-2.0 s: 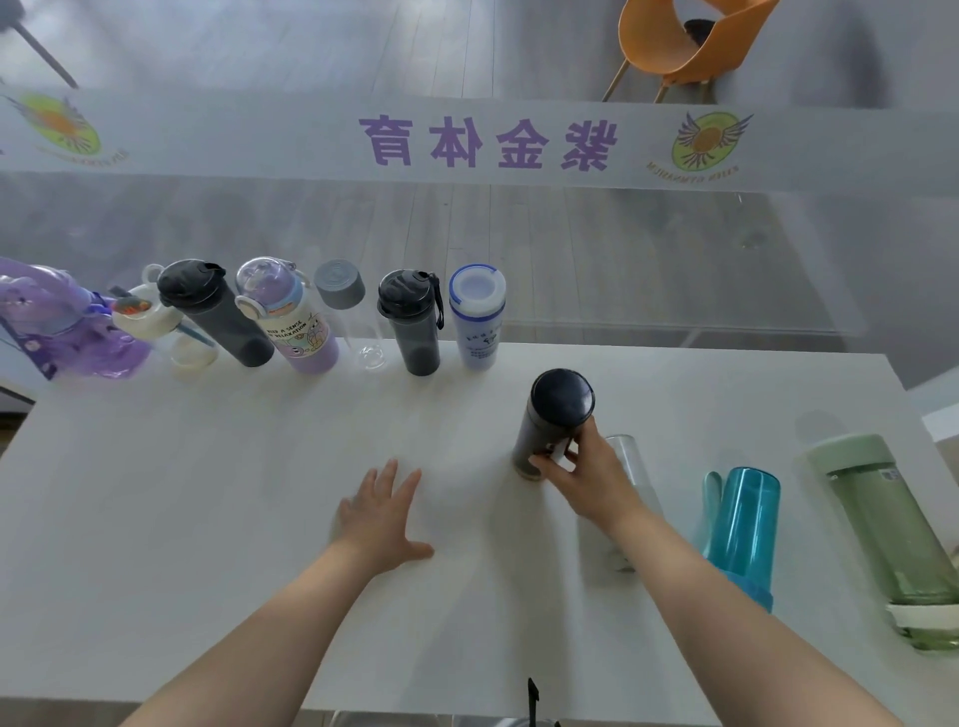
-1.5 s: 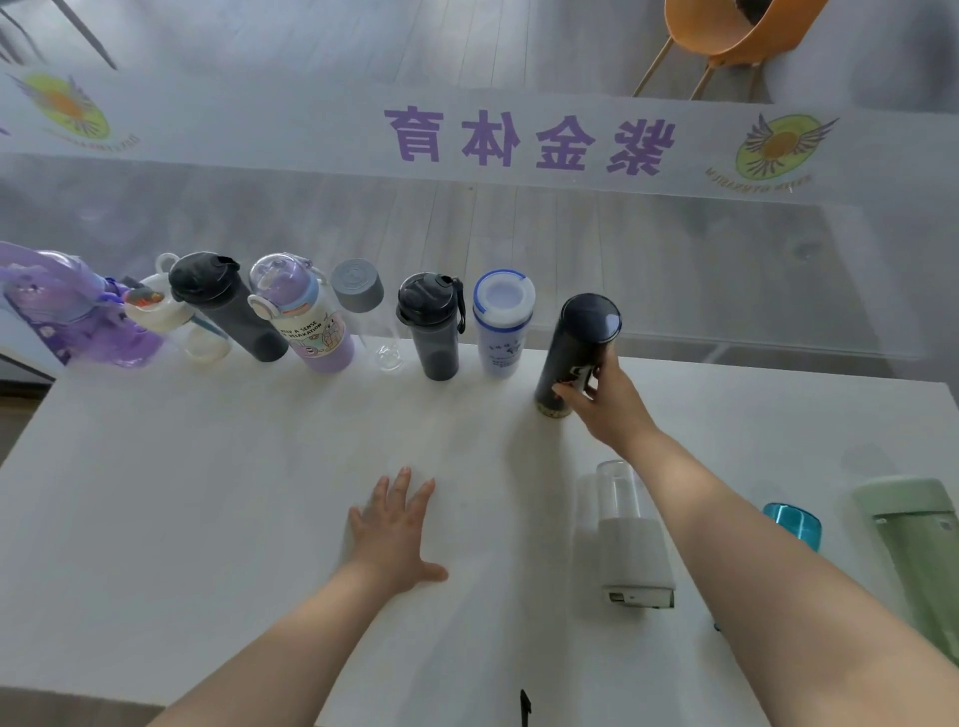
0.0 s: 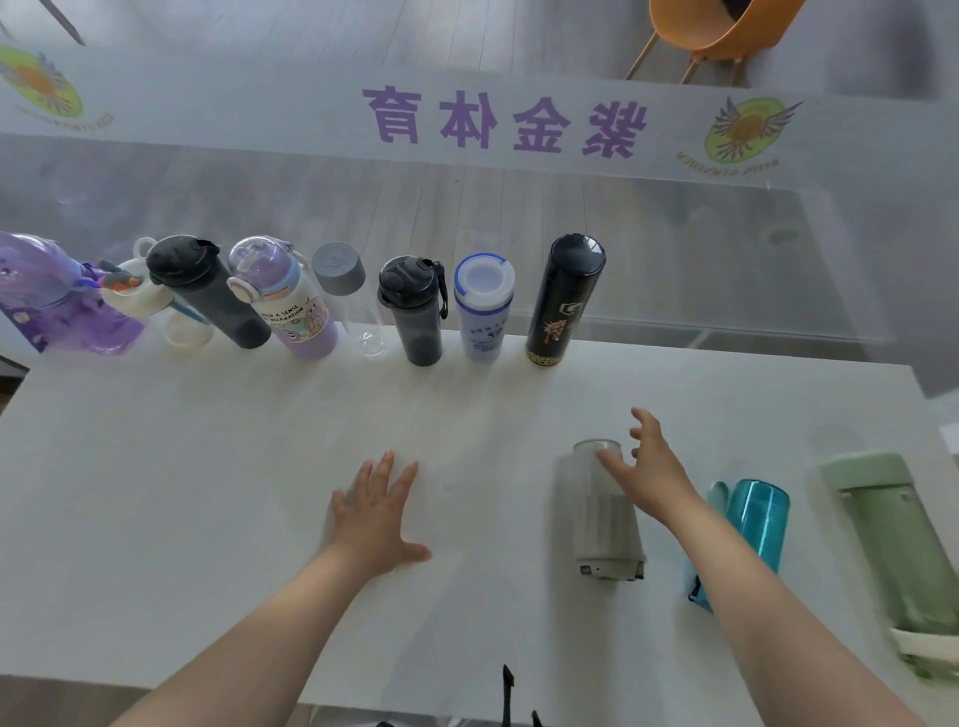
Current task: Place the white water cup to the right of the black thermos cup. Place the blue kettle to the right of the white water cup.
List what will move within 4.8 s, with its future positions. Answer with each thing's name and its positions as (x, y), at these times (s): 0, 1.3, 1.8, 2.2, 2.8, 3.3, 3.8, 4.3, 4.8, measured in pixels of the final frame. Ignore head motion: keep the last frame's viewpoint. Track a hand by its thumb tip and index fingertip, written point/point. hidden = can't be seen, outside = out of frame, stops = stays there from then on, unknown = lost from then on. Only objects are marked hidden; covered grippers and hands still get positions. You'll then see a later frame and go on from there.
clear cup with white sleeve: (605, 511) (592, 549) (617, 516) (634, 507) (624, 431) (618, 345) (619, 321) stops
left hand: (431, 548)/(409, 457) (570, 535)/(571, 498) (601, 496)/(596, 476) (622, 477)/(616, 469) (468, 555)/(450, 462) (458, 555)/(448, 459) (456, 555)/(448, 459) (462, 535)/(447, 457) (592, 566)/(565, 488)
right hand: (597, 449)/(632, 409) (610, 515)/(610, 502) (649, 488)/(630, 486) (606, 527)/(662, 469) (602, 446)/(657, 397) (603, 357)/(646, 316) (604, 326)/(646, 289) (631, 345)/(688, 300) (797, 564)/(748, 516)

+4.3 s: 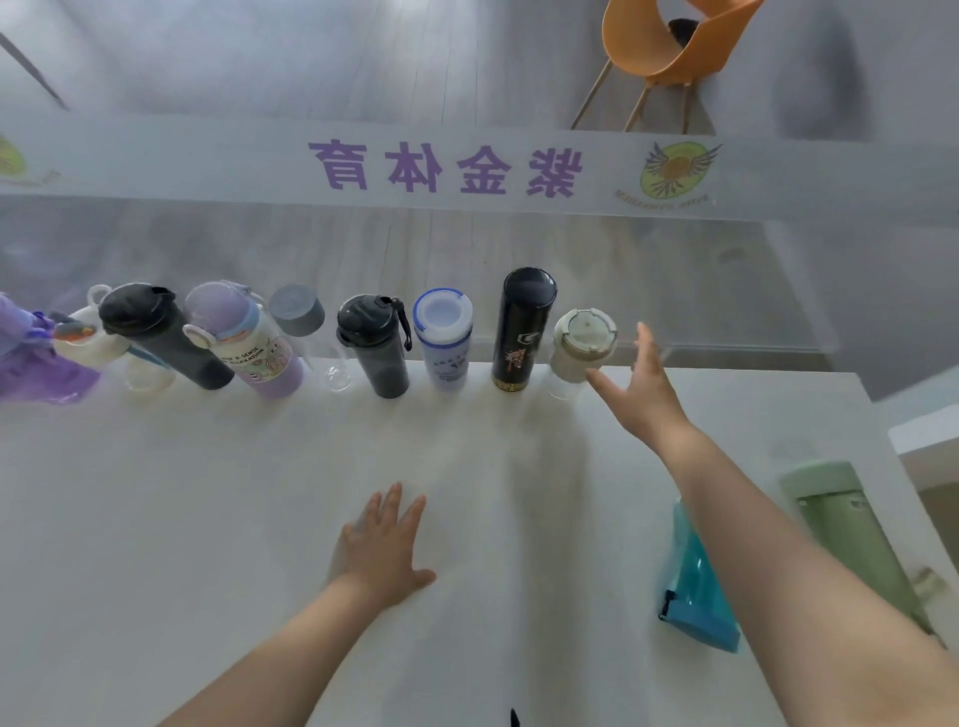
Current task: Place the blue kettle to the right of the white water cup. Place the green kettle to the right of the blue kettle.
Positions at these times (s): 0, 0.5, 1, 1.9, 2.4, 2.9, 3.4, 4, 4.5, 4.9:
teal blue water bottle: (701, 585) (701, 585) (715, 570) (743, 499) (676, 380) (657, 345) stops
large green water bottle: (857, 547) (857, 547) (857, 547) (857, 547) (857, 547) (857, 547) (857, 547) (857, 547) (859, 571) (877, 555)
left hand: (435, 570)/(418, 490) (566, 592)/(537, 514) (590, 620)/(550, 516) (589, 620)/(544, 515) (589, 614)/(545, 513) (589, 612)/(544, 511) (579, 597)/(541, 510) (756, 572)/(760, 509) (848, 560)/(908, 540) (868, 576)/(903, 516)
right hand: (589, 371)/(641, 325) (761, 576)/(712, 532) (750, 621)/(697, 560) (710, 524)/(734, 480) (652, 401)/(681, 379) (633, 365)/(666, 346) (686, 423)/(717, 391) (930, 626)/outside (895, 655)/(940, 649) (950, 642)/outside

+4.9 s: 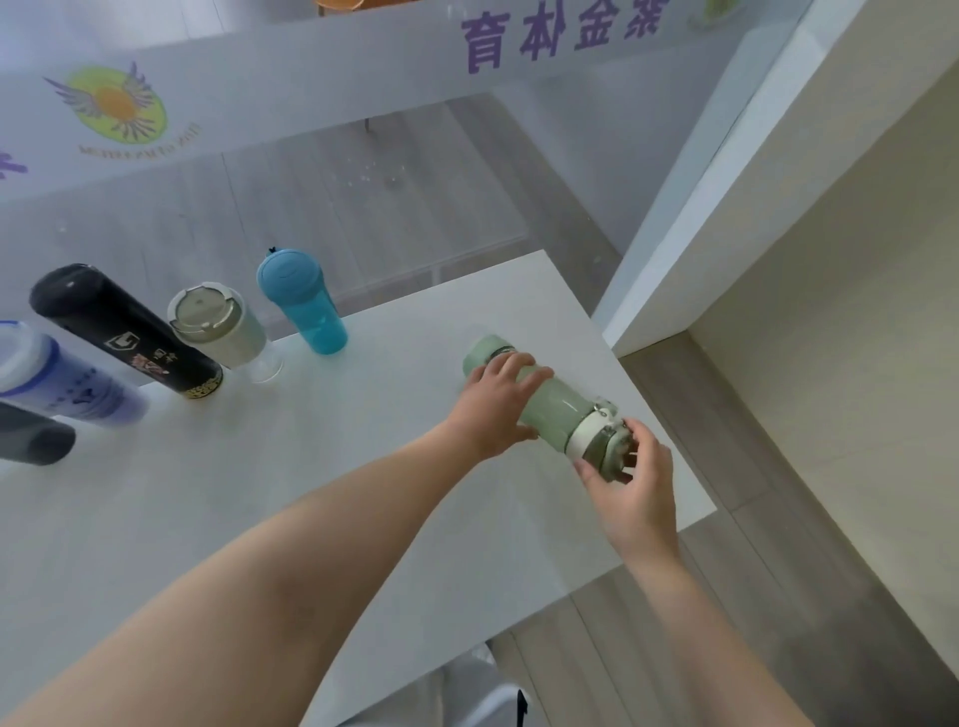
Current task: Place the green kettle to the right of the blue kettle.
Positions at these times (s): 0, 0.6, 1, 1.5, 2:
large green water bottle: (550, 408) (477, 353) (454, 340) (396, 287) (381, 255)
left hand: (537, 431)/(547, 367) (476, 395)/(458, 344) (409, 433)/(383, 377) (332, 509)/(281, 444) (329, 507)/(280, 442)
right hand: (575, 462)/(623, 419) (454, 387)/(488, 335) (430, 368)/(467, 328) (373, 311)/(409, 276) (354, 274)/(395, 238)

